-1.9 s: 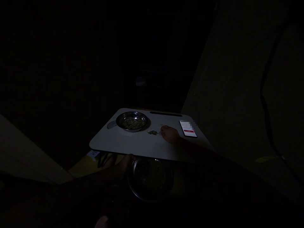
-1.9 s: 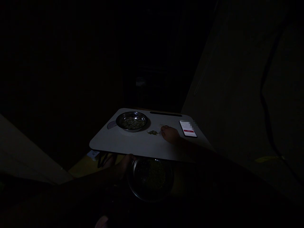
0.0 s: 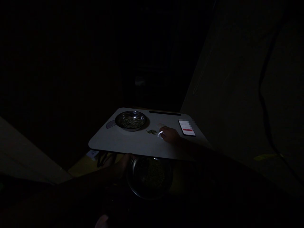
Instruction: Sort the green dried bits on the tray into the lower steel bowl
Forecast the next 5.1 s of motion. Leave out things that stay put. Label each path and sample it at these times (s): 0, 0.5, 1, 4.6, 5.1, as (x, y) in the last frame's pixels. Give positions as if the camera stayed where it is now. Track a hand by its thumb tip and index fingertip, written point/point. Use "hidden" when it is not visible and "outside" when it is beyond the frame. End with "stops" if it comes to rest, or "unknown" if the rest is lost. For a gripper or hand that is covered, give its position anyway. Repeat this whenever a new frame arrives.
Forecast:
right hand: (162, 134)/(160, 132) (158, 133)/(158, 131) (157, 132)/(157, 131) (152, 130)/(153, 129) (152, 130)/(153, 130)

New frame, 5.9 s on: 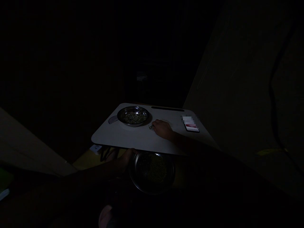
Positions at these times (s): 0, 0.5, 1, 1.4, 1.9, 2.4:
right hand: (153, 127)/(154, 127) (153, 126)/(154, 126) (153, 126)/(154, 125) (154, 126)/(153, 125) (150, 126)/(149, 125) (149, 128)/(148, 129)

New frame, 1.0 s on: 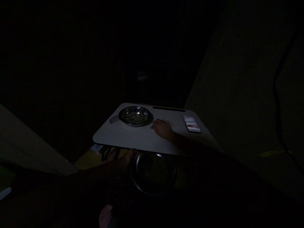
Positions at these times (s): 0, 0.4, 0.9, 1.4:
right hand: (155, 126)/(155, 126) (155, 126)/(154, 125) (151, 126)/(150, 125) (151, 128)/(149, 129)

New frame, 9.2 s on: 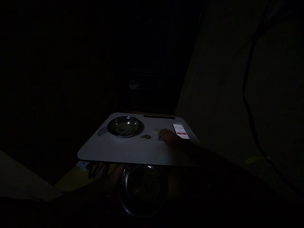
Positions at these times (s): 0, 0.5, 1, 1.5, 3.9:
right hand: (162, 139)/(160, 138) (160, 136)/(158, 135) (158, 136)/(157, 135) (156, 134)/(155, 133) (160, 132)/(158, 132)

